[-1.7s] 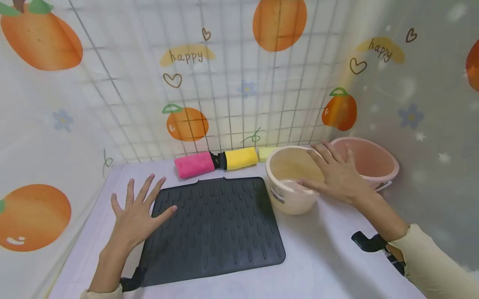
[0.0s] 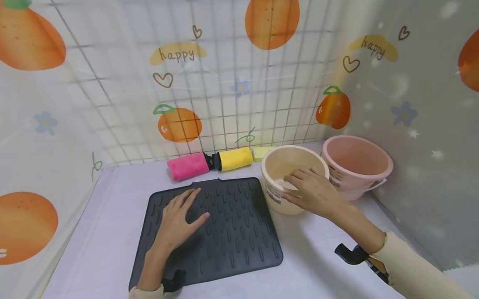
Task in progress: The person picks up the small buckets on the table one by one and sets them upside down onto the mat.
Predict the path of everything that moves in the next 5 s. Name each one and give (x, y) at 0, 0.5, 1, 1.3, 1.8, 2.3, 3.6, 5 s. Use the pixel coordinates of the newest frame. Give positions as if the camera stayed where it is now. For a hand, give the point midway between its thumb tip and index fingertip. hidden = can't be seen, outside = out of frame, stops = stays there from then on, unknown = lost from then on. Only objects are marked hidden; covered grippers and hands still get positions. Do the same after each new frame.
cream plastic bucket: (292, 179) (295, 177) (283, 174) (274, 172) (265, 174) (258, 175) (217, 182) (172, 193)
left hand: (203, 201) (218, 198) (220, 194) (222, 192) (226, 187) (230, 182) (191, 186) (152, 192)
right hand: (282, 189) (289, 187) (295, 180) (295, 177) (291, 175) (288, 174) (273, 191) (260, 236)

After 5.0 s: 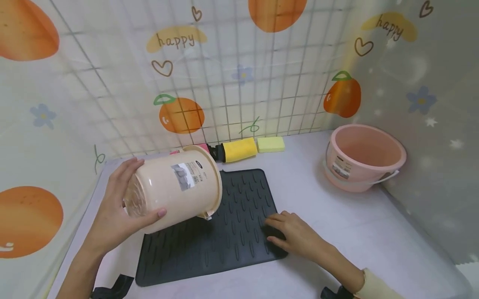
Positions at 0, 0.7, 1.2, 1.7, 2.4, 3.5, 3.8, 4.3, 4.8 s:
cream plastic bucket: (174, 189) (141, 185) (127, 193) (126, 193) (152, 196) (165, 195) stops
left hand: (152, 187) (122, 178) (114, 176) (119, 174) (157, 174) (179, 173) (181, 172) (197, 172) (216, 200)

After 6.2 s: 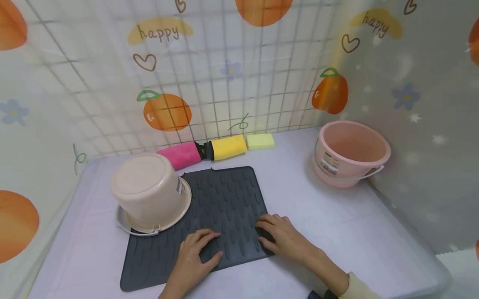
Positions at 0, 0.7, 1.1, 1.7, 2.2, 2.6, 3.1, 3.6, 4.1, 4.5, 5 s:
pink plastic bucket: (351, 154) (351, 154) (351, 154) (351, 154) (351, 154) (351, 154) (351, 154) (351, 154) (334, 152) (324, 152) (318, 151)
right hand: (256, 233) (266, 211) (280, 192) (299, 173) (319, 156) (327, 155) (332, 158) (339, 160) (338, 152) (338, 150) (338, 146)

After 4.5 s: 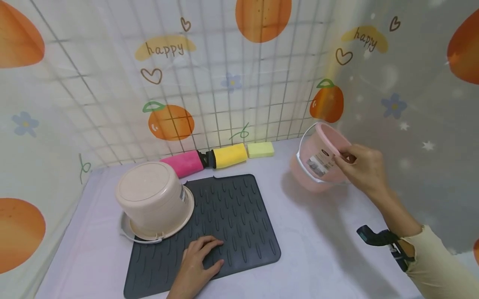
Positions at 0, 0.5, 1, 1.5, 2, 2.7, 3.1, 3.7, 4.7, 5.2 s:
pink plastic bucket: (323, 158) (316, 157) (312, 157) (304, 158) (297, 161) (287, 164) (286, 168) (279, 169) (248, 170) (238, 173)
left hand: (223, 253) (224, 252) (224, 247) (226, 211) (243, 174) (264, 163) (269, 164) (265, 165) (235, 163) (227, 165)
right hand: (335, 155) (335, 151) (334, 151) (329, 150) (324, 150) (317, 156) (314, 159) (309, 161) (275, 214) (259, 240)

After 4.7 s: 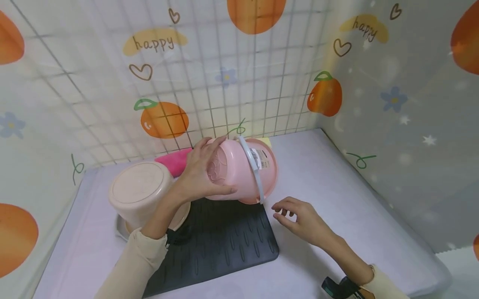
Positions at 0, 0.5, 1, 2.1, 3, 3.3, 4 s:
pink plastic bucket: (242, 170) (233, 174) (226, 176) (223, 183) (220, 183) (218, 183) (223, 183)
left hand: (230, 162) (221, 164) (217, 165) (216, 167) (220, 165) (222, 166) (234, 165)
right hand: (272, 214) (256, 239) stops

